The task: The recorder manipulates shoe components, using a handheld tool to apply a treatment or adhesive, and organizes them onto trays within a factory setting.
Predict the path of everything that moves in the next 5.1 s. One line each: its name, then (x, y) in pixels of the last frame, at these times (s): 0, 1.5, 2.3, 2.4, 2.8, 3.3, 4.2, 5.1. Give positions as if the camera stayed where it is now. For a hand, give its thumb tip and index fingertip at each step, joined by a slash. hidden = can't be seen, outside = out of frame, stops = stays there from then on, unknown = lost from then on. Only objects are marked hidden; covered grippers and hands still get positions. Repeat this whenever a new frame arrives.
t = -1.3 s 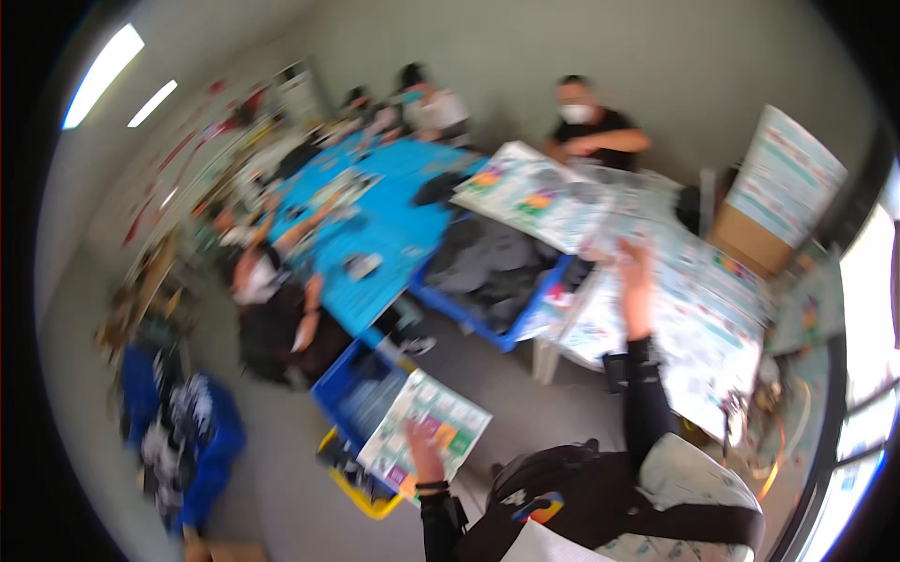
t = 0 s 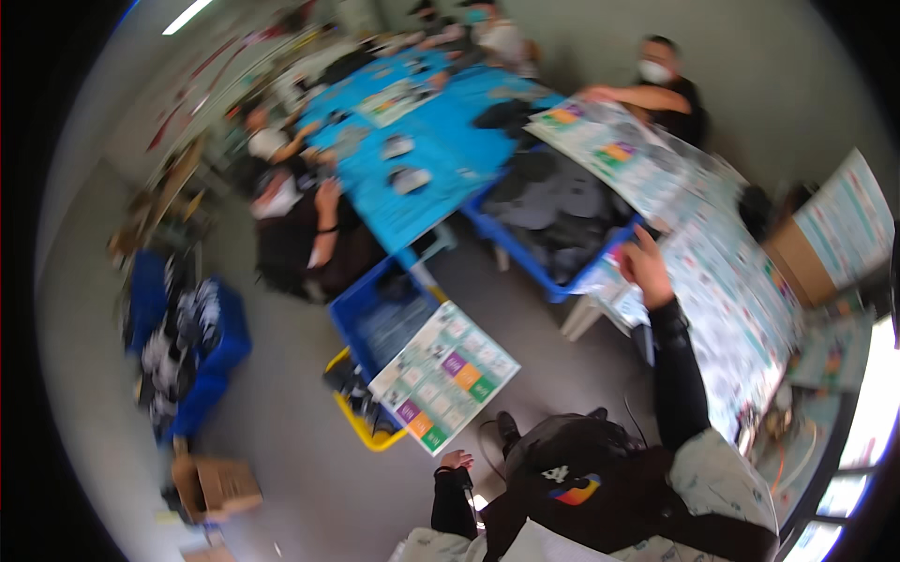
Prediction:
left hand: (463, 448)/(465, 445) (339, 283)/(313, 283) (477, 461)/(483, 463) (471, 461)/(476, 462) (433, 396)/(437, 394) (446, 363)/(451, 364) (493, 363)/(494, 344) (435, 434)/(441, 436)
right hand: (617, 245)/(622, 228) (519, 367)/(513, 355) (564, 383)/(559, 376) (547, 388)/(543, 381) (456, 307)/(475, 298) (421, 433)/(372, 362) (527, 266)/(493, 263) (602, 359)/(597, 363)

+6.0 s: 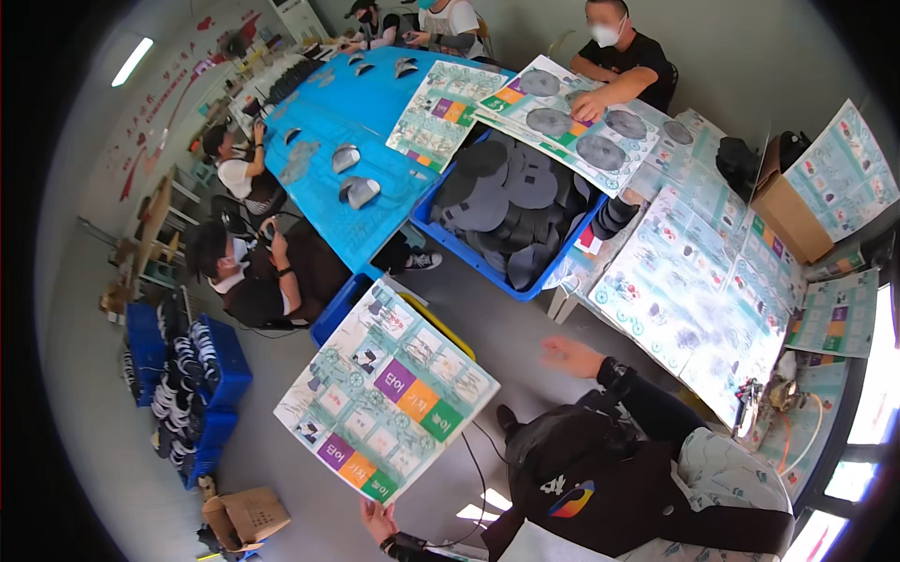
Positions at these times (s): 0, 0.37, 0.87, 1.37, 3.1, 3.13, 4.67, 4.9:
clean printed cardboard sheet: (384, 391) (417, 303) (514, 223) (514, 230) hidden hidden hidden hidden
glue-stained printed cardboard sheet: (443, 112) (443, 112) (443, 112) (438, 108) (507, 199) (511, 197) (533, 199) (533, 199)
curved black shoe heel piece: hidden hidden hidden hidden hidden hidden (683, 350) (640, 347)
left hand: (378, 490)/(364, 480) (330, 395)/(324, 379) (392, 181)/(398, 190) (422, 159)/(425, 165) (462, 251)/(462, 261) (461, 251)/(460, 261) (665, 357)/(661, 348) (639, 342)/(627, 340)
right hand: (547, 356)/(548, 344) (533, 309)/(522, 294) (567, 259)/(566, 253) (570, 267)/(571, 259) (555, 267)/(574, 264) (554, 266)/(573, 261) (694, 354)/(692, 353) (704, 379)/(711, 374)

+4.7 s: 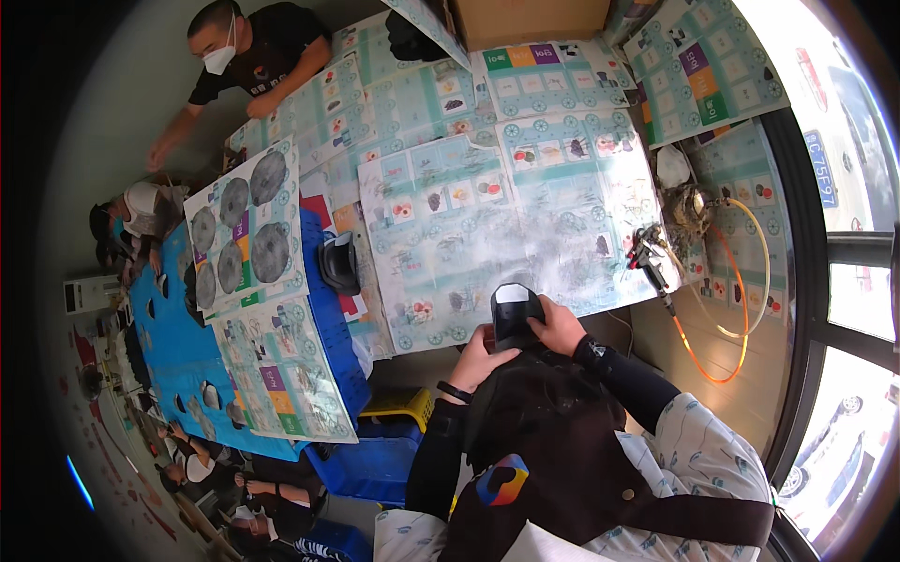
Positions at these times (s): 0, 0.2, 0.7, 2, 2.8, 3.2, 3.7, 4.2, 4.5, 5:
curved black shoe heel piece: (515, 315) (481, 335) (431, 334) (473, 282) stops
glue spray gun with red knob: (647, 257) (647, 257) (642, 252) (492, 276) (512, 287) (498, 295) (504, 303) (510, 301) (513, 285) (515, 290)
left hand: (503, 339)/(494, 330) (473, 340)/(465, 341) (423, 344)/(414, 343) (463, 287)/(457, 279) (470, 285)/(460, 277) (460, 284)/(457, 280) (468, 285)/(459, 278) (474, 282)/(461, 278) stops
right hand: (523, 321)/(527, 307) (569, 307)/(576, 287) (651, 280)/(659, 250) (504, 283)/(504, 280) (523, 293)/(522, 287) (512, 296)/(510, 292) (517, 307)/(517, 300) (522, 303)/(520, 299) stops

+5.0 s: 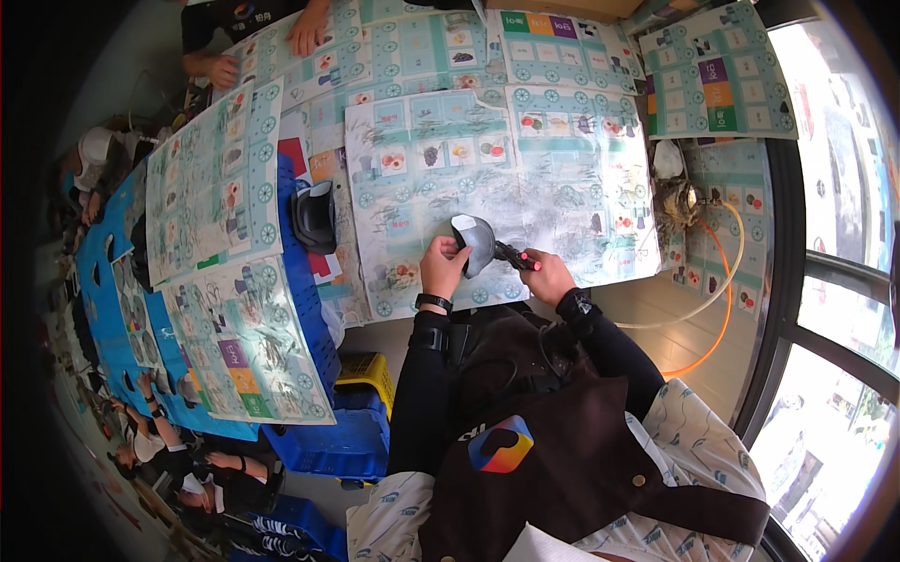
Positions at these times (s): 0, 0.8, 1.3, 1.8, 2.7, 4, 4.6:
glue spray gun with red knob: (516, 257) (482, 237) stops
left hand: (468, 244)/(452, 240) (427, 253)/(419, 246) (399, 272)/(398, 268) (400, 278)/(398, 272) stops
right hand: (524, 266)/(521, 261) (489, 246)/(488, 243) (491, 251)/(486, 243) (491, 246)/(486, 242) stops

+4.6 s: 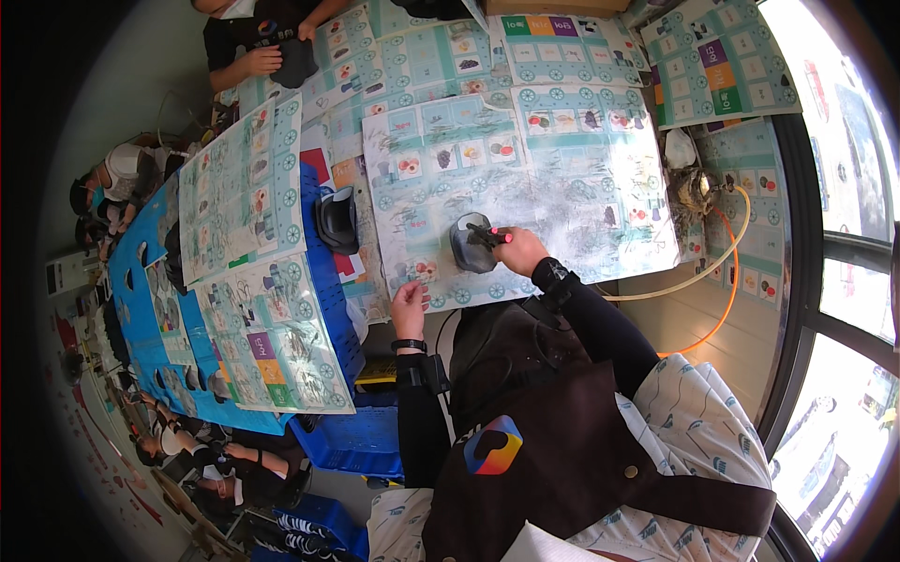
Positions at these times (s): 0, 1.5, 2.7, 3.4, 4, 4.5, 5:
curved black shoe heel piece: (474, 243) (474, 243) (284, 296) (281, 304) (283, 286) (285, 296) (285, 296)
curved black shoe heel piece: (336, 219) (336, 219) (336, 219) (336, 219) (336, 219) (332, 210) (434, 267)
glue spray gun with red knob: (489, 235) (490, 241) (665, 224) (653, 226) (652, 222) (649, 237) (610, 245)
right hand: (496, 242)/(494, 243) (501, 244)/(501, 243) (665, 238)/(667, 227) (658, 242)/(656, 229) (655, 242)/(654, 227) (654, 255)/(651, 238) (619, 267)/(617, 249)

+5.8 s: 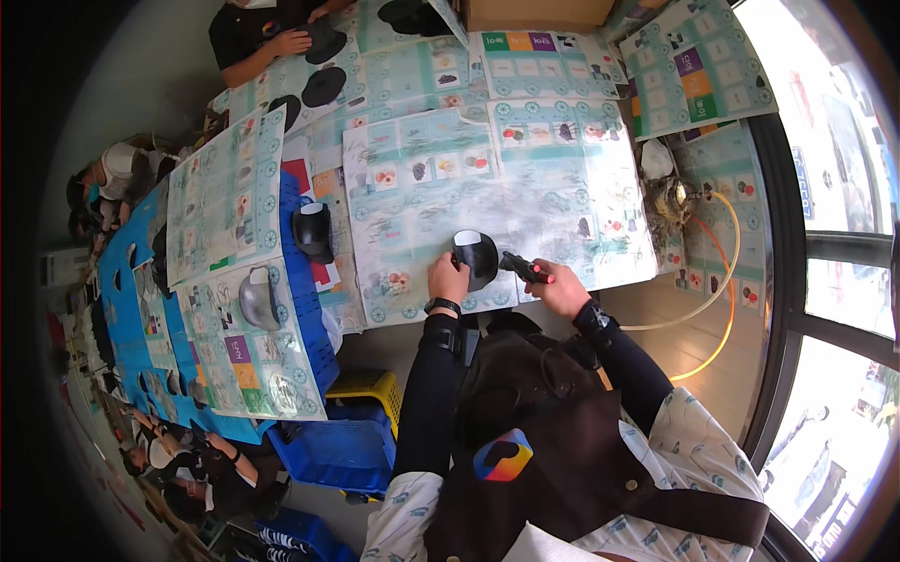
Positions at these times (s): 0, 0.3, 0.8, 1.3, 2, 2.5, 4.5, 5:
glue spray gun with red knob: (523, 268) (499, 253) (510, 254) (514, 271) (510, 261) (516, 257) (480, 261) (528, 245)
left hand: (461, 260)/(453, 259) (462, 260)/(457, 254) (463, 261)/(457, 253) (466, 260)/(461, 253) (457, 261)/(454, 255) (464, 259)/(459, 254) (417, 262)/(415, 259) (448, 264)/(442, 265)
right hand: (532, 283)/(534, 275) (505, 257)/(506, 255) (518, 260)/(518, 258) (524, 272)/(522, 271) (514, 270)/(513, 268) (522, 264)/(522, 264) (489, 269)/(489, 267) (532, 266)/(531, 255)

